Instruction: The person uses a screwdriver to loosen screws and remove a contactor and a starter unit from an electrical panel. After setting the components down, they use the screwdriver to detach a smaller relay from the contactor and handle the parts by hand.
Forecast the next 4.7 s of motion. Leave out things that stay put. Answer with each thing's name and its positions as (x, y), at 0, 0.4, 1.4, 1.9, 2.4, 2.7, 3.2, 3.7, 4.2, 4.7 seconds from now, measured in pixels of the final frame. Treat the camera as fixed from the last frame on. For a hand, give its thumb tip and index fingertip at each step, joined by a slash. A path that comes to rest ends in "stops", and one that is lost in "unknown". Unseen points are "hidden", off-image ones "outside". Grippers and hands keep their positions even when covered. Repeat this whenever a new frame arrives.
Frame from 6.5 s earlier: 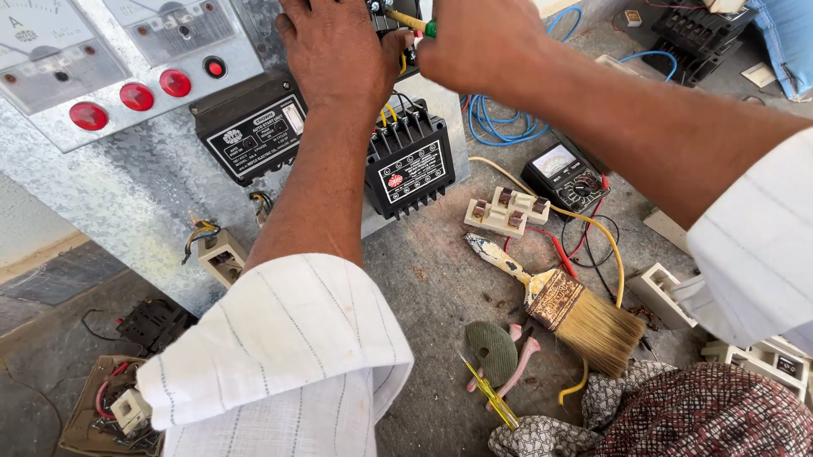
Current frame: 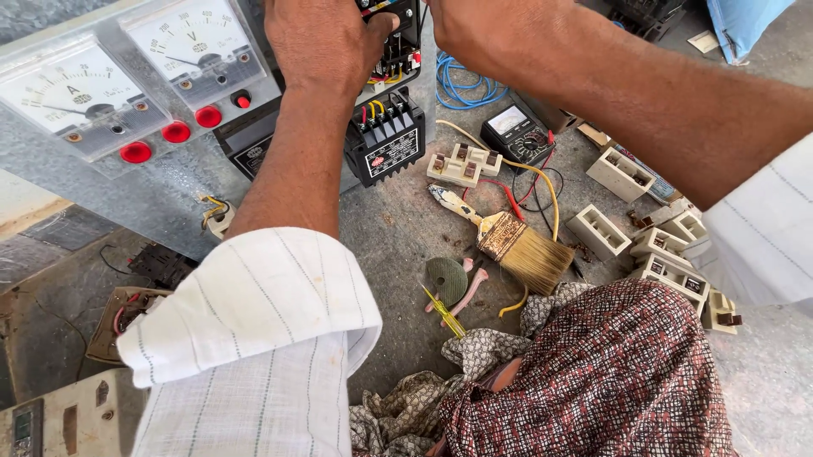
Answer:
green-handled screwdriver with yellow shaft: hidden hidden hidden (455, 1) (449, 1) hidden hidden hidden (455, 20) (414, 31)
left hand: (392, 21)/outside (394, 25)/outside (379, 37)/outside (377, 40)/outside (380, 46)/outside (377, 45)/outside (376, 39)/outside (378, 39)/outside (383, 42)/outside (378, 29)/outside

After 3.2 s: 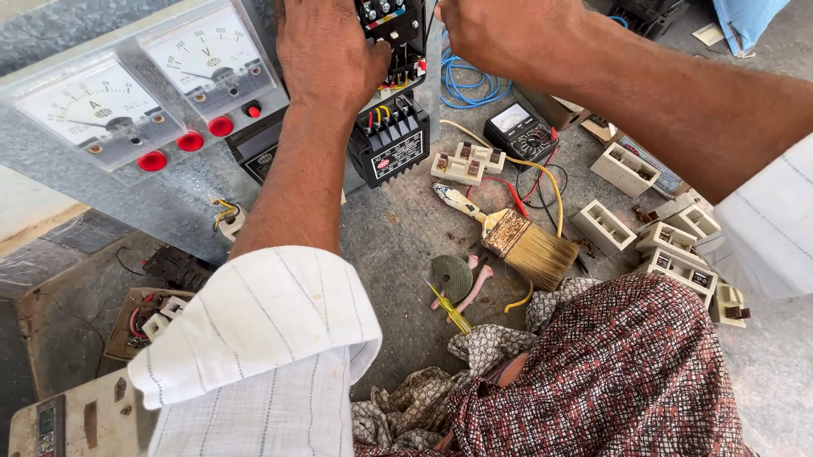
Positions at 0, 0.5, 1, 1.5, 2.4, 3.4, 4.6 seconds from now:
green-handled screwdriver with yellow shaft: hidden hidden (453, 25) (413, 37) (371, 26) (380, 32) (381, 37)
right hand: (456, 17)/(460, 14) (446, 9)/(455, 12) (474, 41)/(481, 20) (433, 54)/(428, 28) (404, 70)/(407, 42) (389, 48)/(388, 38) (404, 59)/(404, 39)

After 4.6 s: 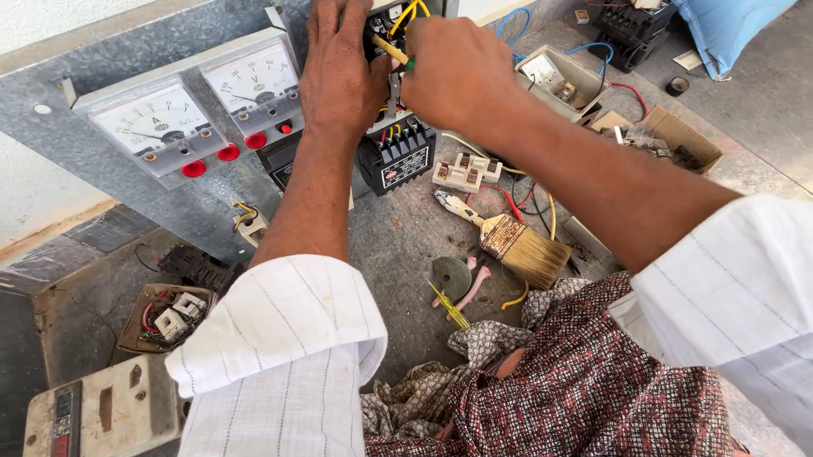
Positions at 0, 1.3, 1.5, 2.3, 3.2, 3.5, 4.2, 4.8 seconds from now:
green-handled screwdriver with yellow shaft: (396, 53) (401, 63) (395, 54) (402, 92) (394, 109) (382, 128) (349, 285) (339, 327)
left hand: (388, 66)/outside (382, 68)/(364, 1) (380, 63)/outside (344, 18)/outside (314, 1)/outside (336, 28)/(311, 9) (330, 335)/(317, 304) (332, 335)/(332, 312)
right hand: (417, 74)/(418, 56) (409, 58)/(399, 66) (414, 67)/(403, 69) (408, 127)/(420, 109) (402, 134)/(408, 117) (392, 155)/(397, 139) (368, 296)/(366, 282) (358, 337)/(348, 320)

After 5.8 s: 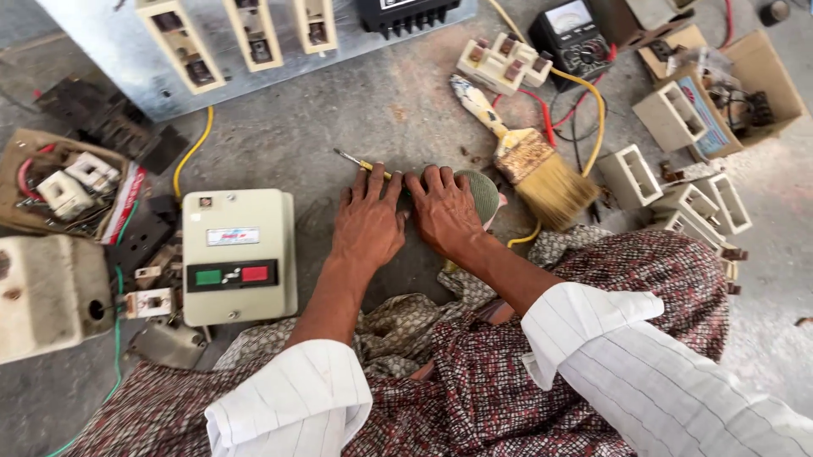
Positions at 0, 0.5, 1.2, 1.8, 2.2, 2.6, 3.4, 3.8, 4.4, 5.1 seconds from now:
green-handled screwdriver with yellow shaft: (381, 171) (415, 164) (525, 136) (519, 137) (535, 129) (570, 131) (547, 117) (549, 87) (530, 94) (530, 94)
worn paintbrush: (525, 156) (516, 145) (562, 123) (555, 127) (554, 135) (591, 128) (591, 133) (603, 126) stops
grey-green tape roll: (479, 196) (509, 189) (599, 174) (597, 176) (598, 188) (624, 184) stops
pink-handled pliers: (495, 209) (530, 216) (578, 224) (599, 192) (574, 231) (585, 212) stops
yellow tester screwdriver: (451, 263) hidden hidden hidden hidden (587, 219) stops
white ceramic fuse carrier: (490, 67) (490, 67) (490, 67) (490, 67) (515, 66) (565, 77) stops
white ceramic fuse carrier: (522, 58) (522, 58) (522, 58) (522, 58) (531, 53) (539, 41) stops
white ceramic fuse base: (629, 176) (629, 176) (629, 176) (629, 176) (629, 176) (671, 178) (699, 172) (703, 167) (688, 168) hidden
short yellow wire: (192, 150) (192, 150) (192, 150) (192, 150) (192, 150) (192, 150) (192, 150) (192, 150) (192, 150) (211, 142)
left hand: (399, 215)/(394, 174) (451, 212)/(437, 170) (514, 194)/(508, 150) (489, 127)/(477, 72) (518, 92)/(510, 41) (564, 112)/(561, 53) (521, 133)/(523, 85) (503, 130)/(497, 82) (336, 123)/(314, 85) (291, 195)/(280, 153)
right hand: (412, 209)/(409, 173) (454, 206)/(449, 167) (539, 160)/(543, 146) (538, 164)/(530, 136) (544, 158)/(540, 119) (580, 143)/(570, 113) (567, 139)/(550, 108) (550, 106)/(555, 87) (417, 70)/outside (328, 171)/(324, 99)

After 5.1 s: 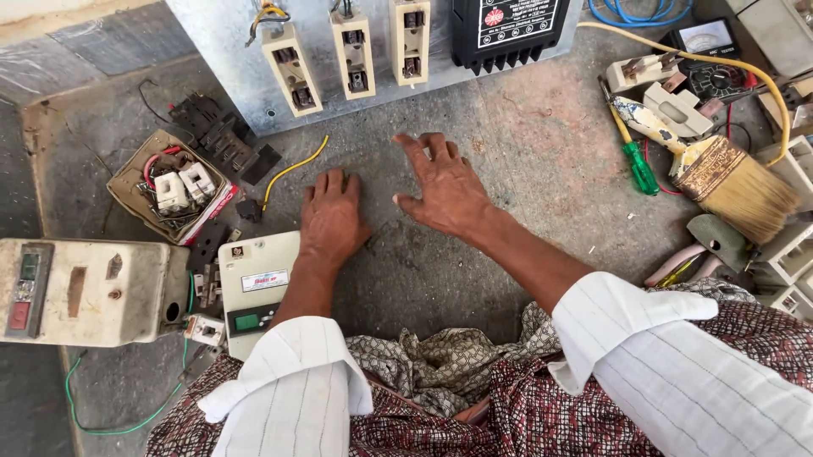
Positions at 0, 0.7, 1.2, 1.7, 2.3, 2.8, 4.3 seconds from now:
metal electrical panel with meters: (362, 38) (362, 38) (362, 38) outside outside outside (403, 194)
short yellow wire: (292, 168) (293, 139) (269, 147) (269, 147) hidden hidden hidden
left hand: (360, 221)/(353, 179) (286, 161)/(247, 124) (364, 41)/outside (360, 26)/outside outside outside (387, 207)/(400, 119)
right hand: (399, 203)/(402, 132) (458, 42)/outside (458, 6)/outside outside outside outside (489, 242)/(553, 144)

